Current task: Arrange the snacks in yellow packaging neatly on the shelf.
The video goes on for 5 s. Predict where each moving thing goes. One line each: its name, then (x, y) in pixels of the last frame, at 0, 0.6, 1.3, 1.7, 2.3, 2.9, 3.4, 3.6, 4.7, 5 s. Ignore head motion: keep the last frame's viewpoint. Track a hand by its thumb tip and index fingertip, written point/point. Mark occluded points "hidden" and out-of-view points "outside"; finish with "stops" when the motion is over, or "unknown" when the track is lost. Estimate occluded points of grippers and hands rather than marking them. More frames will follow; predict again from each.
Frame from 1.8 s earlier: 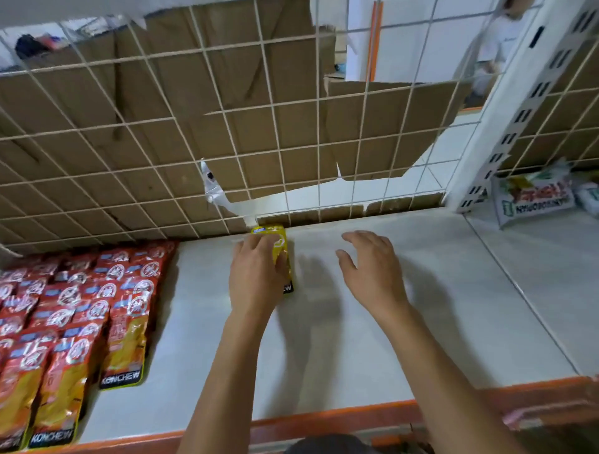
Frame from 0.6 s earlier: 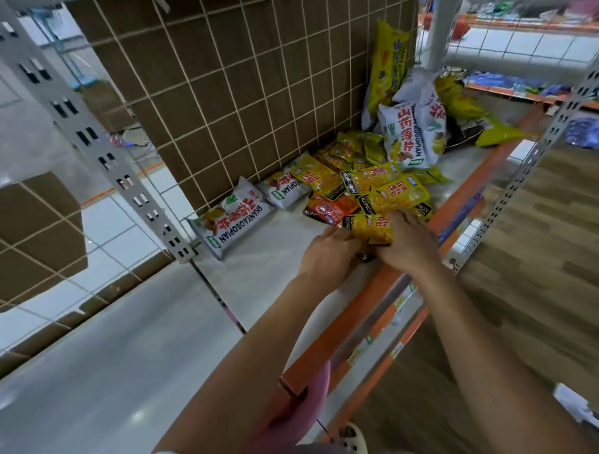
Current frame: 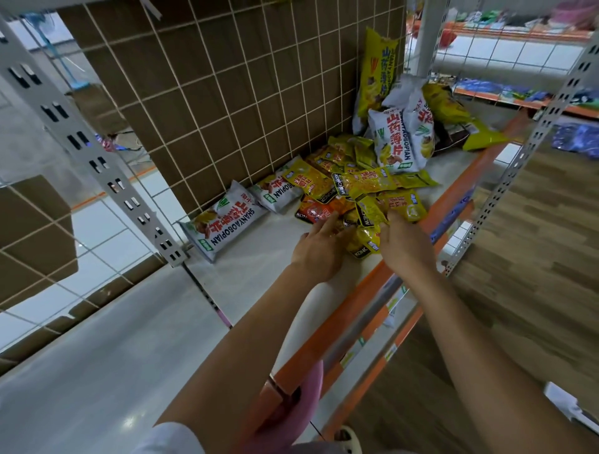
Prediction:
yellow KONCHEW snack packet: (354, 240) (355, 247) (219, 277) (31, 398) outside outside outside stops
yellow KONCHEW snack packet: (372, 219) (371, 221) (270, 287) (125, 361) outside outside outside outside outside outside
left hand: (341, 246)/(351, 225) (350, 255)/(354, 249) (228, 282)/(210, 283) (42, 394)/(19, 383) outside outside outside outside (123, 349)/(123, 330) (242, 288)/(242, 269)
right hand: (385, 220)/(388, 212) (378, 237)/(382, 226) (273, 281)/(254, 271) (150, 344)/(107, 363) outside outside outside outside (225, 325)/(230, 302) (328, 278)/(336, 256)

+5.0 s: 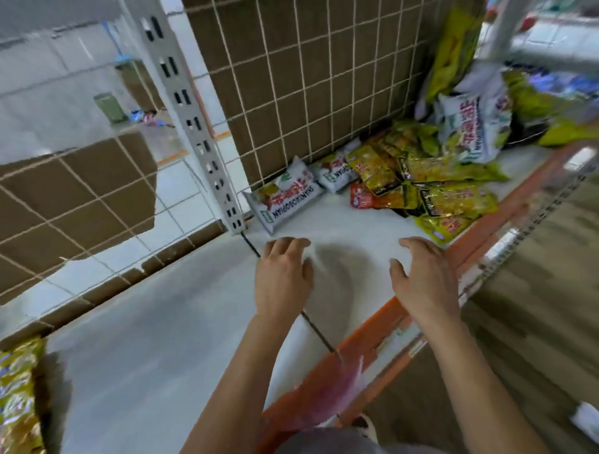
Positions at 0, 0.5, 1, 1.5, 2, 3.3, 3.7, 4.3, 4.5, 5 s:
yellow KONCHEW snack packet: (373, 168) (373, 166) (366, 159) (311, 212) (152, 317) outside (10, 436) stops
yellow KONCHEW snack packet: (457, 199) (453, 199) (448, 202) (363, 219) (201, 306) outside outside outside outside outside
left hand: (305, 260)/(306, 242) (378, 187)/(366, 170) (373, 179)/(357, 153) (305, 210)/(308, 201) (138, 310)/(138, 306) outside outside outside outside (151, 337)/(157, 321)
right hand: (393, 259)/(401, 239) (464, 221)/(468, 188) (460, 195)/(448, 181) (364, 215)/(359, 214) (208, 306)/(203, 292) (59, 441)/(38, 445) outside/(22, 451) outside/(31, 432) (69, 420)/(69, 403) (268, 300)/(266, 280)

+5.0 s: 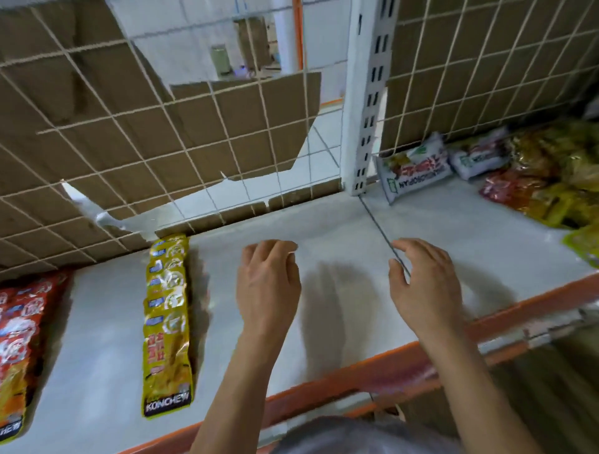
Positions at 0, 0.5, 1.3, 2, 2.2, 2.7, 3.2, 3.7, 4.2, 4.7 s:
yellow KONCHEW snack packet: outside outside outside (518, 160) (426, 185) (267, 240) (154, 351) (168, 378) (168, 378) (174, 380)
yellow KONCHEW snack packet: outside outside outside (581, 209) (523, 200) (312, 253) (231, 311) (231, 317) (219, 278) (207, 258)
left hand: (284, 261)/(291, 249) (473, 239)/(478, 223) outside/(597, 155) (529, 181)/(520, 178) (438, 193)/(434, 186) (294, 251)/(286, 237) (150, 329)/(148, 328) (155, 353)/(150, 348) (158, 353)/(142, 350) (148, 317)/(137, 309)
right hand: (393, 262)/(393, 243) (581, 256)/(598, 239) (583, 232)/outside (583, 200)/(590, 195) (531, 207)/(556, 185) (312, 272)/(331, 242) (224, 306)/(232, 288) (225, 307)/(232, 286) (220, 279)/(228, 237) (209, 256)/(213, 237)

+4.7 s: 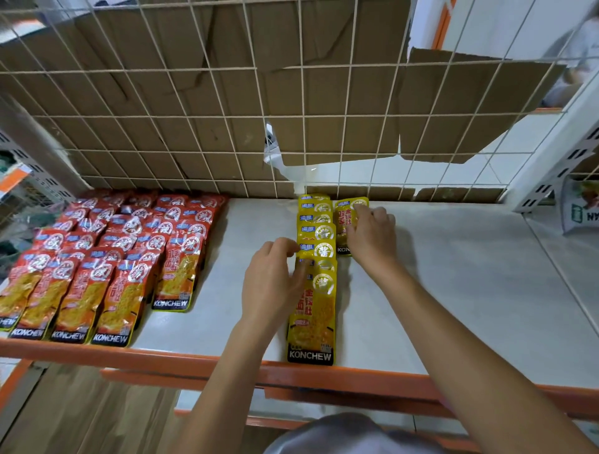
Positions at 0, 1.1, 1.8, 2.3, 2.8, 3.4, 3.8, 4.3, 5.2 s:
red KONCHEW snack packet: outside outside outside outside outside outside (519, 274) (319, 292) (166, 297)
red KONCHEW snack packet: hidden hidden hidden hidden outside outside outside (402, 309) (238, 269)
left hand: (306, 256)/(297, 247) (369, 229)/(373, 218) outside outside outside outside (530, 264)/(542, 261) (332, 298)/(315, 281) (160, 292)/(157, 267)
right hand: (353, 224)/(358, 207) (463, 254)/(466, 241) outside outside outside outside outside (401, 335)/(413, 317) (243, 284)/(247, 251)

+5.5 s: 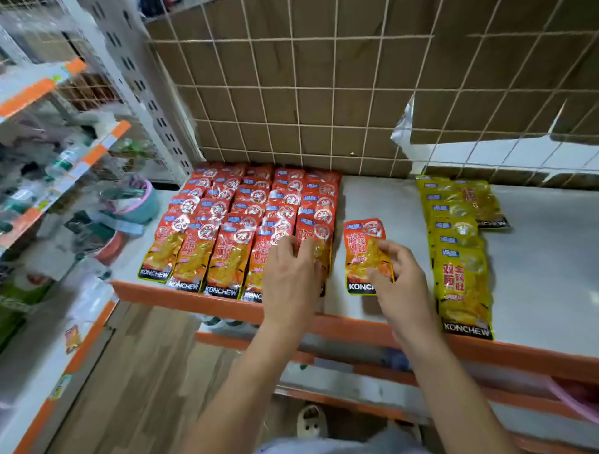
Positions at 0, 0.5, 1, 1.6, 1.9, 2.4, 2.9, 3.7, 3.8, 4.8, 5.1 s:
red KONCHEW snack packet: (315, 253) (307, 251) (316, 221) (316, 221) (316, 221) hidden hidden hidden hidden hidden hidden
red KONCHEW snack packet: (367, 256) (337, 266) (313, 270) stops
left hand: (312, 270)/(308, 249) (304, 271)/(306, 262) (286, 255)/(297, 249) (303, 253)/(303, 251) (352, 243)/(358, 238) outside outside outside outside outside outside
right hand: (367, 272)/(371, 244) (330, 285)/(349, 244) (311, 279)/(328, 255) (345, 256)/(352, 251) (442, 273)/(446, 262) outside outside outside outside outside outside

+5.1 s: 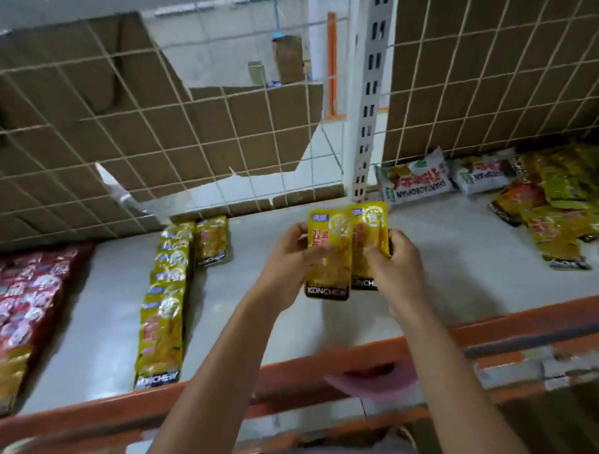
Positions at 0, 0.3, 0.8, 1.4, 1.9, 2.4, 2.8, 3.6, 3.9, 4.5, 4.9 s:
yellow KONCHEW snack packet: (328, 254) (215, 282) (137, 287) (141, 267) (164, 252) (194, 259) (199, 259) (208, 259) (208, 259) hidden hidden
yellow KONCHEW snack packet: (369, 245) (282, 265) (215, 246) (208, 243) (209, 235) (210, 228) (210, 228) (210, 228) (210, 228) hidden hidden
left hand: (332, 252)/(326, 234) (230, 257)/(225, 247) (158, 262)/(147, 246) (156, 249)/(144, 232) (173, 242)/(163, 220) (178, 262)/(183, 252) (181, 263)/(184, 249) (299, 226)/(305, 212) (418, 231)/(424, 216) (583, 243)/(538, 201) (548, 238)/(534, 180)
right hand: (366, 247)/(368, 247) (285, 265)/(287, 256) (217, 247)/(226, 213) (204, 243)/(218, 230) (187, 236)/(199, 219) (215, 244)/(220, 221) (219, 251)/(224, 234) (401, 245)/(407, 232) (516, 257)/(528, 242) outside outside

